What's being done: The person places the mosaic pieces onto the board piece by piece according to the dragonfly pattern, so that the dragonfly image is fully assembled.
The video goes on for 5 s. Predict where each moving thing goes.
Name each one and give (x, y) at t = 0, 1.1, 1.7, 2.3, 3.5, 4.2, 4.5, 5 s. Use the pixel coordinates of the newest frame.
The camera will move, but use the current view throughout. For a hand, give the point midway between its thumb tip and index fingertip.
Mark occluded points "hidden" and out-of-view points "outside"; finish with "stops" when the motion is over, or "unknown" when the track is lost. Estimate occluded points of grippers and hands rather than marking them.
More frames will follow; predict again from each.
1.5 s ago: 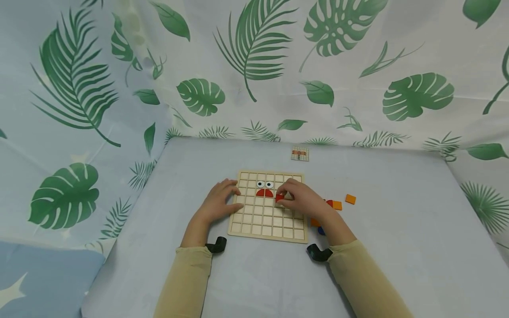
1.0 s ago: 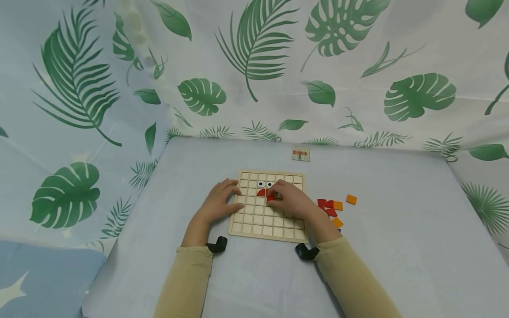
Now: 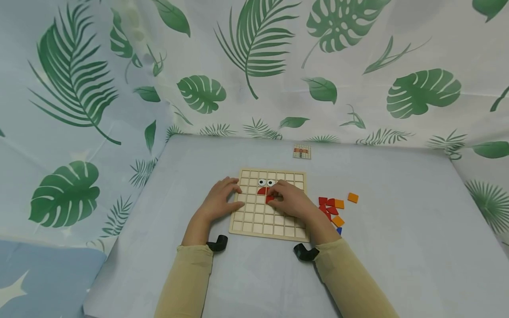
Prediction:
right hand: (277, 200) (305, 190) (345, 205) (345, 206) (343, 211) stops

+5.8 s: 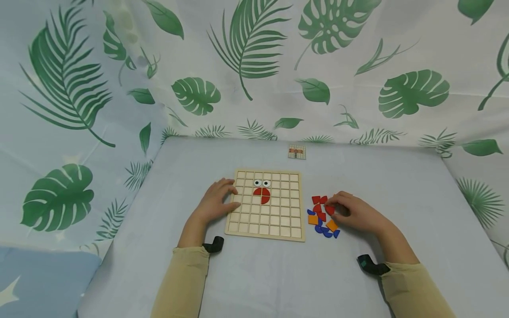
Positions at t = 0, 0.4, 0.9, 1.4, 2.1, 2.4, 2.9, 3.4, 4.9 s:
red quarter-circle tile: (330, 209) (329, 207) (305, 198) (275, 196) (258, 198) stops
right hand: (337, 211) (335, 208) (311, 200) (282, 197) (264, 199) (263, 199) (266, 198) (266, 198) (338, 188)

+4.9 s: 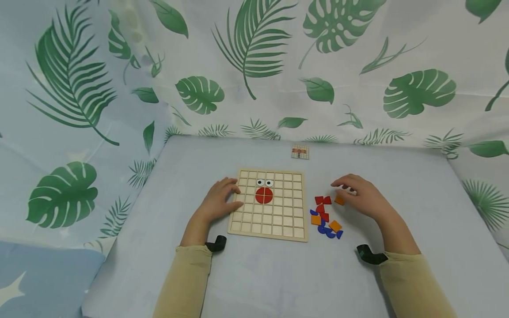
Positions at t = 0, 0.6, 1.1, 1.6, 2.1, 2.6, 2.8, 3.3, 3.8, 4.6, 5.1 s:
orange square tile: hidden (351, 197) (351, 197) (351, 198) (351, 196) (341, 187) (330, 183) (295, 181) (267, 185) (251, 190) (251, 191)
right hand: (341, 189) (357, 196) (358, 196) (358, 197) (358, 195) (348, 188) (336, 184) (302, 182) (275, 185) (258, 190) (258, 191)

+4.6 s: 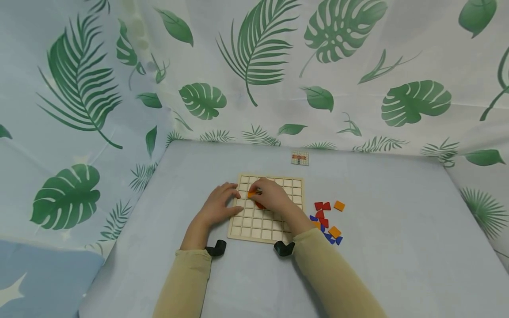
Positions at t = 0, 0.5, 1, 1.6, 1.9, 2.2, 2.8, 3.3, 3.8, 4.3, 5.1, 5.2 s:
right hand: (258, 194) (258, 195) (258, 194) (263, 191) (288, 185) (322, 192) (335, 206) (337, 206) (336, 206) (336, 206) (335, 203) (333, 201)

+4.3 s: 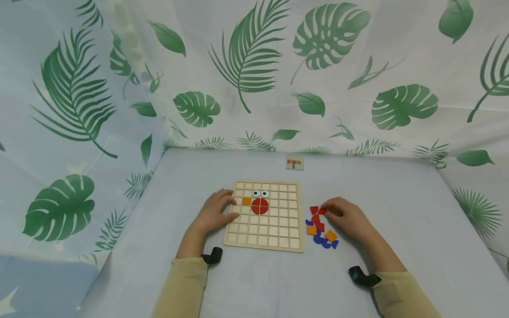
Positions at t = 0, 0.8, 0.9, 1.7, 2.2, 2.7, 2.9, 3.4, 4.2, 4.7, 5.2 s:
red curved tile: (322, 211) (322, 206) (320, 203) (265, 193) (243, 198) (237, 199) stops
right hand: (331, 209) (330, 206) (328, 204) (274, 192) (253, 196) (246, 198) (246, 199) (246, 198) (254, 192) (301, 185) (345, 195)

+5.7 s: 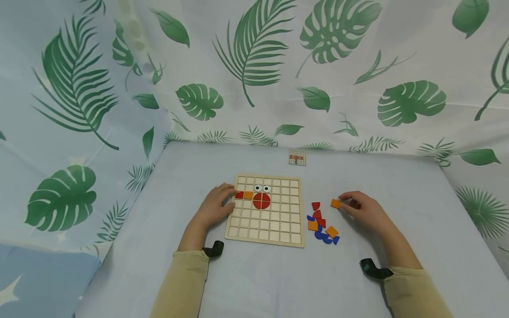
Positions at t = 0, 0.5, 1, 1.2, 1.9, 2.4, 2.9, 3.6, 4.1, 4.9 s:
orange square tile: (336, 204) (335, 204) (336, 204) (336, 204) (337, 202) (325, 196) (304, 190) (266, 192) (251, 198) (247, 203)
right hand: (348, 202) (345, 205) (346, 205) (346, 205) (346, 202) (334, 197) (312, 191) (273, 192) (259, 197) (255, 202)

